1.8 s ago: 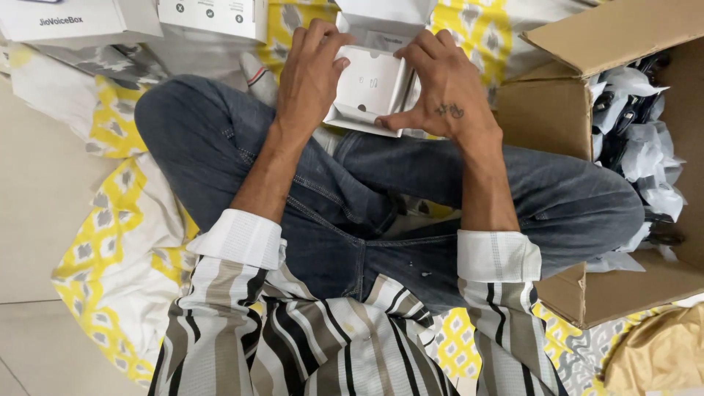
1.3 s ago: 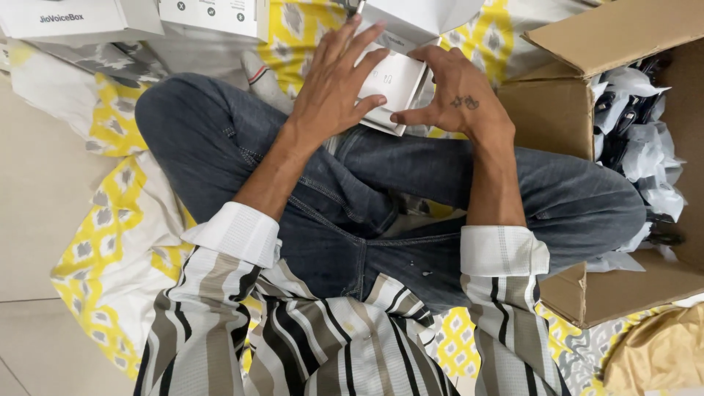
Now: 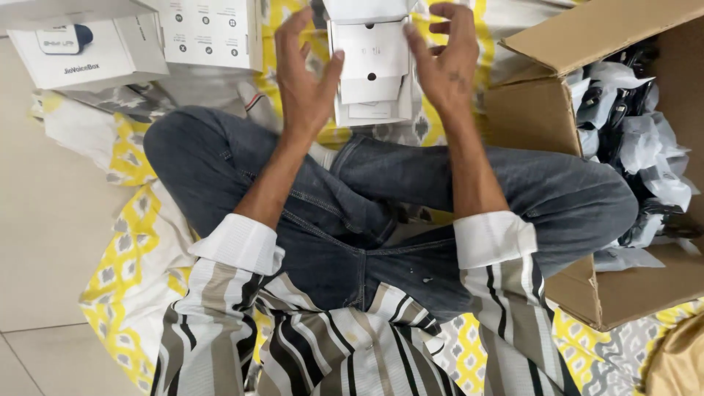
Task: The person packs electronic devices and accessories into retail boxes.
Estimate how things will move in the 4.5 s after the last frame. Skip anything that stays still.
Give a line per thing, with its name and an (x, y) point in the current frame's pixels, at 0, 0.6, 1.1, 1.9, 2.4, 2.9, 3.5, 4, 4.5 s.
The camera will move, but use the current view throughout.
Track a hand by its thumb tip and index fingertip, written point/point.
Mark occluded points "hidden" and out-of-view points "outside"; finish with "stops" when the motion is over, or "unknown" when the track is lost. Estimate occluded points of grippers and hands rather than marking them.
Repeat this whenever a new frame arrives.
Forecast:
white JioVoiceBox retail box: (372, 66) (380, 70) (397, 74) (374, 105) (368, 73) (390, 44) (380, 35) stops
white cardboard insert: (371, 61) (375, 84) (377, 108) hidden hidden hidden hidden hidden hidden
left hand: (344, 60)/(320, 11) (342, 65)/(331, 27) (351, 76)/(355, 53) (325, 64)/(329, 47) (341, 54)/(331, 36) (343, 53)/(333, 18) (339, 54)/(328, 52) (340, 62)/(328, 36) (333, 61)/(326, 36)
right hand: (407, 33)/(429, 9) (419, 94)/(422, 45) (420, 118)/(436, 72) (416, 77)/(432, 54) (401, 37)/(400, 50) (443, 50)/(441, 23) (433, 51)/(439, 12) (424, 60)/(448, 7) (415, 66)/(443, 19)

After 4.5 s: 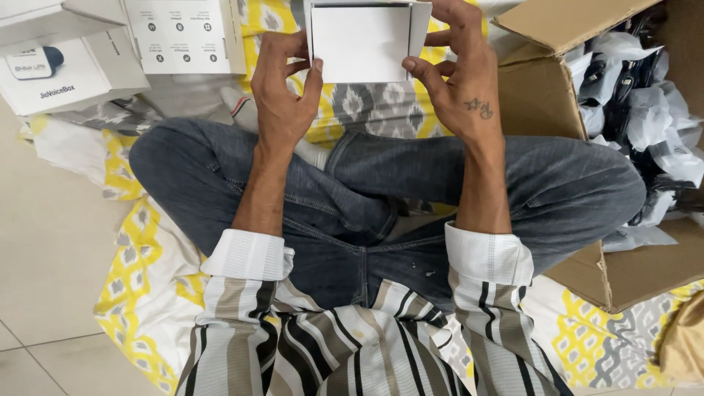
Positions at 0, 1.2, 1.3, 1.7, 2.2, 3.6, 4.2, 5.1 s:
white JioVoiceBox retail box: (364, 40) outside outside (16, 198) outside hidden hidden hidden
white JioVoiceBox retail box: hidden hidden hidden hidden hidden outside (415, 53) (377, 60)
left hand: (318, 61)/(308, 35) (134, 247)/(44, 176) (94, 271)/(2, 215) (75, 203)/(70, 193) outside outside (375, 41)/(358, 15) (334, 78)/(357, 85)
right hand: (405, 61)/(432, 10) (161, 236)/(66, 112) (89, 221)/(73, 124) (82, 169)/(92, 130) outside outside (437, 32)/(453, 13) (407, 55)/(428, 54)

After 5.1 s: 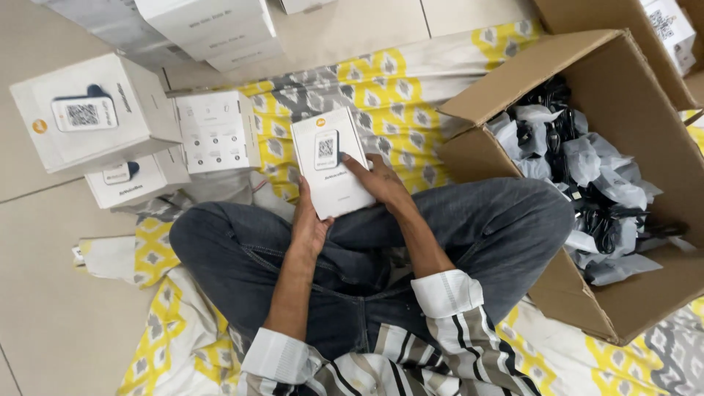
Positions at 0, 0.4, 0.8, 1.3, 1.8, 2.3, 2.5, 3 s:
white JioVoiceBox retail box: (332, 163) (329, 153) (310, 145) (313, 127) stops
left hand: (301, 177)/(324, 181) (316, 197)/(313, 195) (303, 193)/(291, 179) (300, 134)/(272, 110) (306, 130)/(281, 128) (301, 139)/(281, 131) (296, 147)/(286, 148) (296, 135)/(277, 133)
right hand: (347, 156)/(372, 156) (346, 180)/(373, 184) (331, 177)/(349, 166) (334, 146)/(353, 101) (331, 128)/(349, 104) (339, 136)/(343, 112) (341, 135)/(339, 114) (343, 133)/(349, 101)

